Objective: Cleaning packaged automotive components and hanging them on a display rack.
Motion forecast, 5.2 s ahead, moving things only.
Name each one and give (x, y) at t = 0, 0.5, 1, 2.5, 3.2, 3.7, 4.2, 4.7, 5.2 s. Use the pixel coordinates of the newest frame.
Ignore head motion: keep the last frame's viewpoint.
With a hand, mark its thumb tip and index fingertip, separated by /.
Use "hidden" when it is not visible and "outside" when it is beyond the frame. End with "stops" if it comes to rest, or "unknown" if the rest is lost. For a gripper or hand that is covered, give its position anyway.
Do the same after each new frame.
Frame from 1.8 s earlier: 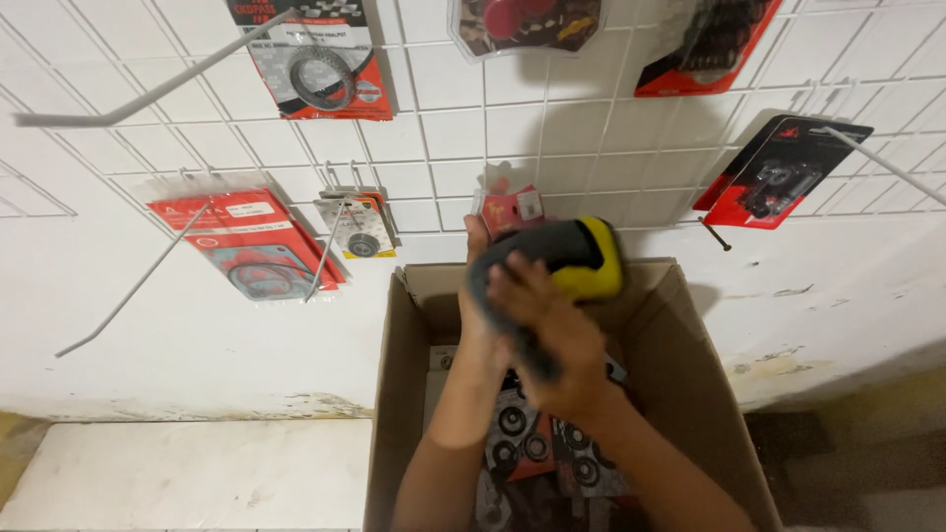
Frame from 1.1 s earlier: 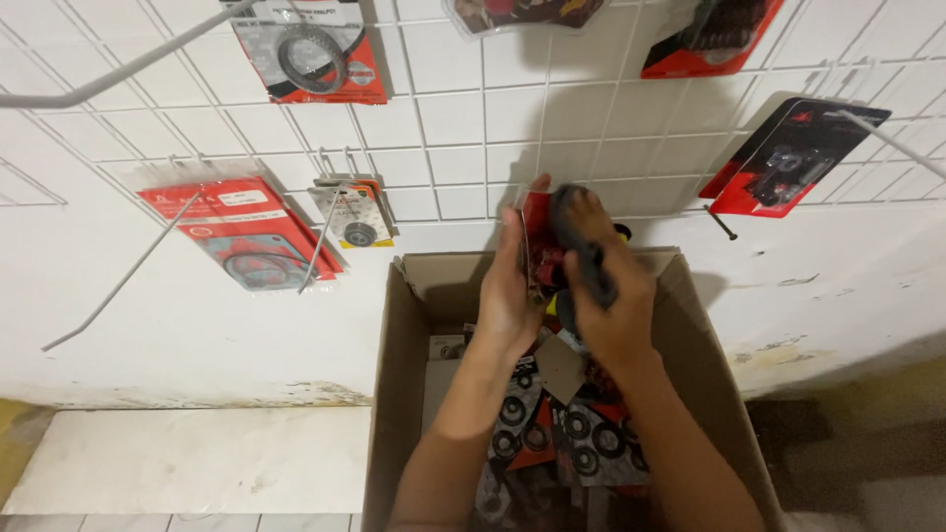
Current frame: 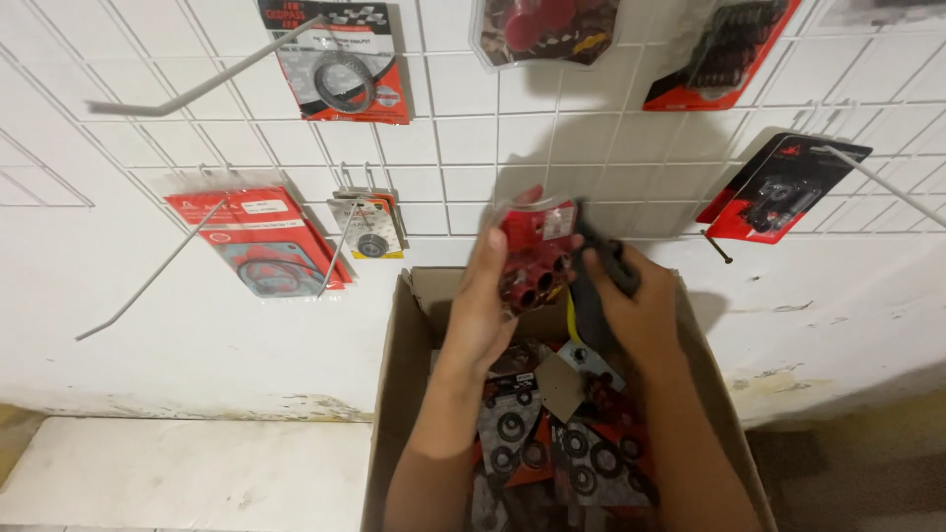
gray and yellow cleaning cloth: (594, 288) (522, 458) (522, 458) (522, 458) (522, 458) (522, 458) (522, 458) (522, 458) (526, 383)
red blister pack of rollers: (535, 254) (532, 248) (569, 222) (590, 46) outside outside outside (572, 17) (572, 17)
left hand: (486, 226)/(532, 190) (491, 224)/(506, 207) (514, 215)/(538, 158) (520, 67)/outside outside outside outside (466, 98)/(473, 126) (489, 286)/(483, 289)
right hand: (576, 253)/(591, 286) (544, 315)/(522, 318) (634, 270)/(635, 232) (690, 100)/(715, 32) (644, 14)/outside outside (627, 10)/outside (529, 206)/(516, 186) (533, 355)/(532, 342)

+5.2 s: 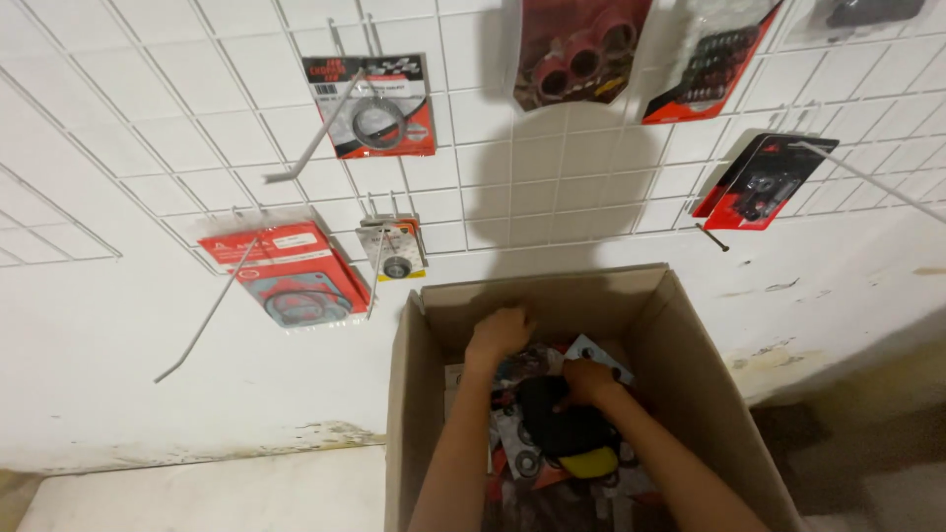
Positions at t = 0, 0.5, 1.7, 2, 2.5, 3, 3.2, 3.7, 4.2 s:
gray and yellow cleaning cloth: (565, 426) (576, 456) (621, 301) (545, 329) (578, 343) (606, 323) (575, 376) (627, 337) (629, 372)
red blister pack of rollers: (525, 364) (525, 364) (531, 329) (528, 298) (574, 310) (557, 361) (586, 328) (576, 373) (568, 301)
left hand: (527, 324)/(519, 326) (503, 371)/(497, 368) (523, 251)/(567, 296) (533, 268)/(572, 277) (567, 286)/(609, 295) (560, 295)/(614, 316) (569, 281)/(629, 295) (594, 315)/(610, 345) (554, 292)/(573, 229)
right hand: (571, 395)/(570, 381) (572, 432)/(573, 415) (624, 324)/(661, 241) (509, 388)/(500, 338) (540, 387)/(551, 356) (594, 326)/(613, 326) (523, 422)/(538, 405) (596, 348)/(604, 303) (611, 305)/(611, 307)

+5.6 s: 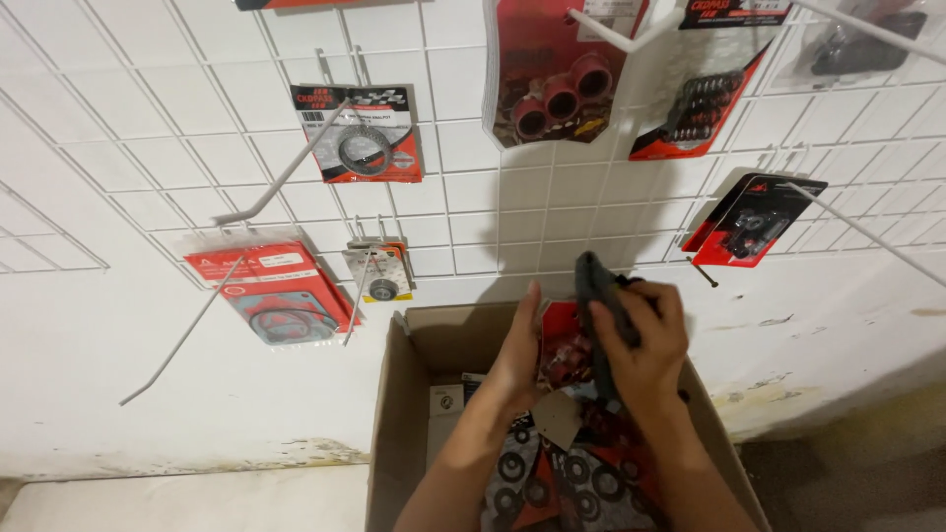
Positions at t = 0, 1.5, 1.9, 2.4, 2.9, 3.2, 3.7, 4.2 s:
gray and yellow cleaning cloth: (602, 313) (591, 307) (602, 303) (608, 309) (578, 326) (590, 315) (569, 329) (572, 333)
red blister pack of rollers: (563, 343) (556, 343) (562, 347) (567, 348) (556, 355) (560, 348) (543, 332) (524, 316)
left hand: (534, 283)/(570, 314) (539, 268)/(553, 290) (543, 282)/(561, 301) (539, 299)/(583, 338) (553, 282)/(564, 288) (550, 295)/(557, 312) (535, 280)/(553, 295) (465, 256)/(530, 262)
right hand: (593, 305)/(612, 300) (575, 311)/(597, 307) (588, 312)/(608, 308) (590, 315)/(613, 316) (558, 334)/(575, 330) (573, 325)/(592, 322) (545, 340)/(562, 335) (562, 331)/(573, 334)

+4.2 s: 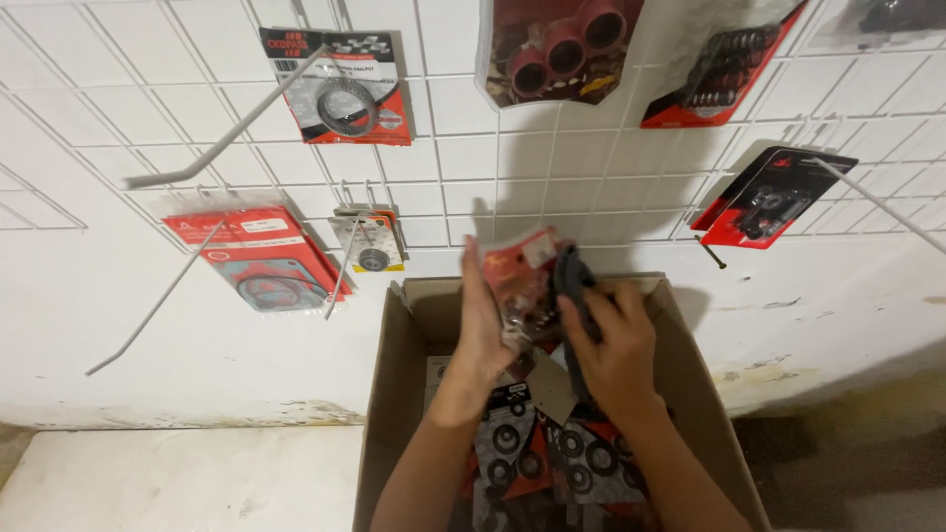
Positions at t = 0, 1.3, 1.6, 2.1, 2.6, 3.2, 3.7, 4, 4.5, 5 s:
gray and yellow cleaning cloth: (573, 303) (596, 307) (540, 320) (556, 303) (581, 292) (611, 282) (602, 311) (603, 295) (603, 296) (636, 277)
red blister pack of rollers: (523, 284) (574, 280) (534, 266) (578, 281) (562, 332) (560, 326) (562, 335) (563, 341) (566, 350) (581, 326)
left hand: (461, 217)/(532, 226) (565, 330)/(570, 251) (475, 247)/(530, 220) (512, 266)/(558, 273) (547, 263)/(573, 302) (547, 264)/(589, 299) (554, 268)/(593, 298) (552, 269)/(573, 268) (554, 272)/(604, 305) (562, 281)/(611, 289)
right hand: (563, 300)/(574, 304) (584, 295)/(603, 304) (521, 338)/(539, 331) (543, 321)/(559, 318) (567, 318)/(587, 313) (579, 309)/(596, 310) (538, 342)/(553, 347) (562, 317)/(573, 329) (575, 311)/(591, 316) (631, 276)/(643, 284)

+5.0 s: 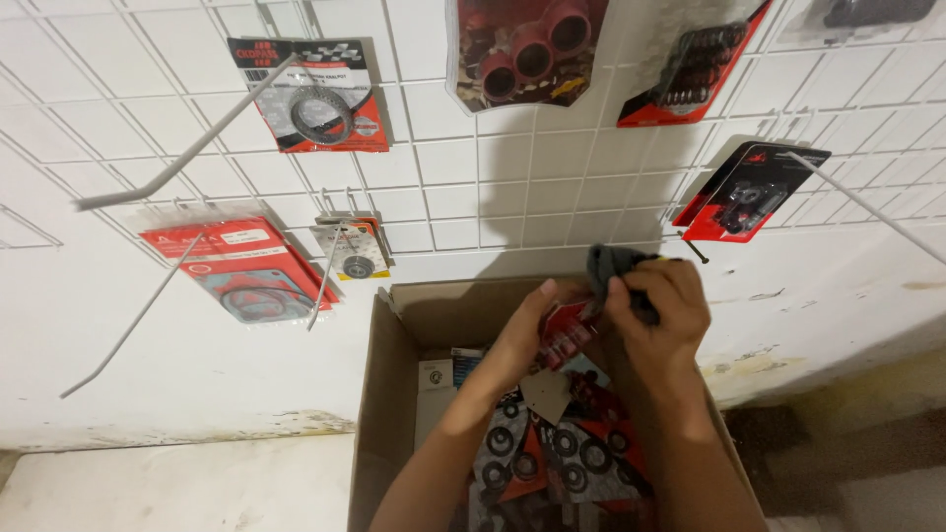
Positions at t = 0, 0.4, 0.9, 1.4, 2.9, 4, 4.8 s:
gray and yellow cleaning cloth: (618, 278) (616, 277) (597, 286) (608, 303) (599, 300) (549, 359) (558, 319)
red blister pack of rollers: (566, 328) (563, 323) (548, 313) (557, 300) (547, 301) (514, 290) (543, 286)
left hand: (546, 284)/(595, 290) (547, 270)/(554, 283) (524, 265)/(581, 252) (550, 257)/(574, 282) (520, 257)/(547, 290) (489, 294)/(485, 227) (517, 292)/(521, 246)
right hand: (613, 278)/(625, 284) (606, 280)/(621, 288) (586, 292)/(598, 301) (610, 280)/(614, 289) (604, 282)/(609, 286) (535, 321)/(538, 330) (551, 313)/(552, 323)

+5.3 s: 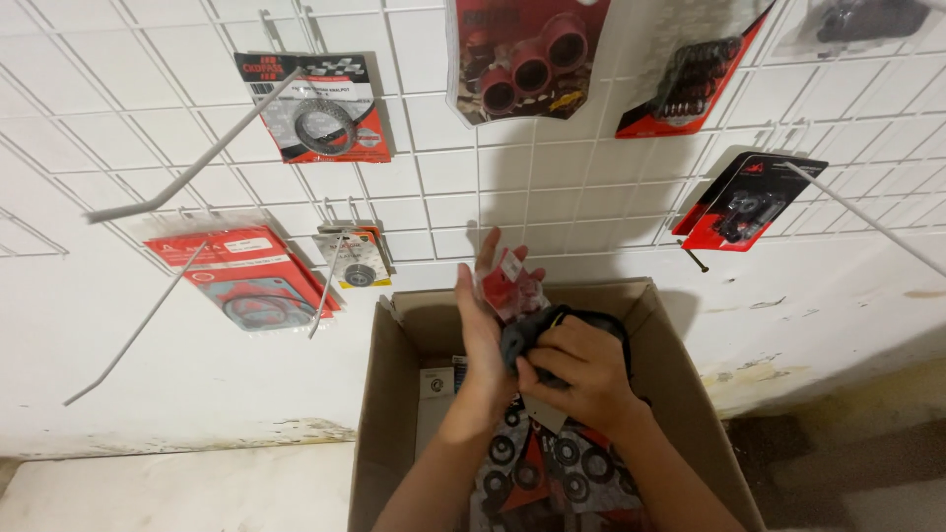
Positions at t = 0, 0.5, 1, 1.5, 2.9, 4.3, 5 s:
gray and yellow cleaning cloth: (559, 334) (582, 327) (577, 336) (591, 305) (602, 301) (587, 314) (607, 364)
red blister pack of rollers: (511, 293) (556, 301) (547, 305) (546, 322) (557, 336) (566, 344) (564, 316)
left hand: (457, 263)/(495, 232) (536, 273)/(565, 245) (545, 244)/(565, 247) (540, 269)/(572, 290) (542, 287)/(584, 272) (571, 279)/(598, 285) (539, 274)/(501, 251)
right hand: (514, 356)/(529, 359) (533, 339)/(552, 346) (525, 360)/(541, 365) (555, 320)/(569, 321) (590, 295)/(598, 309) (564, 315)/(575, 327) (581, 303)/(591, 275)

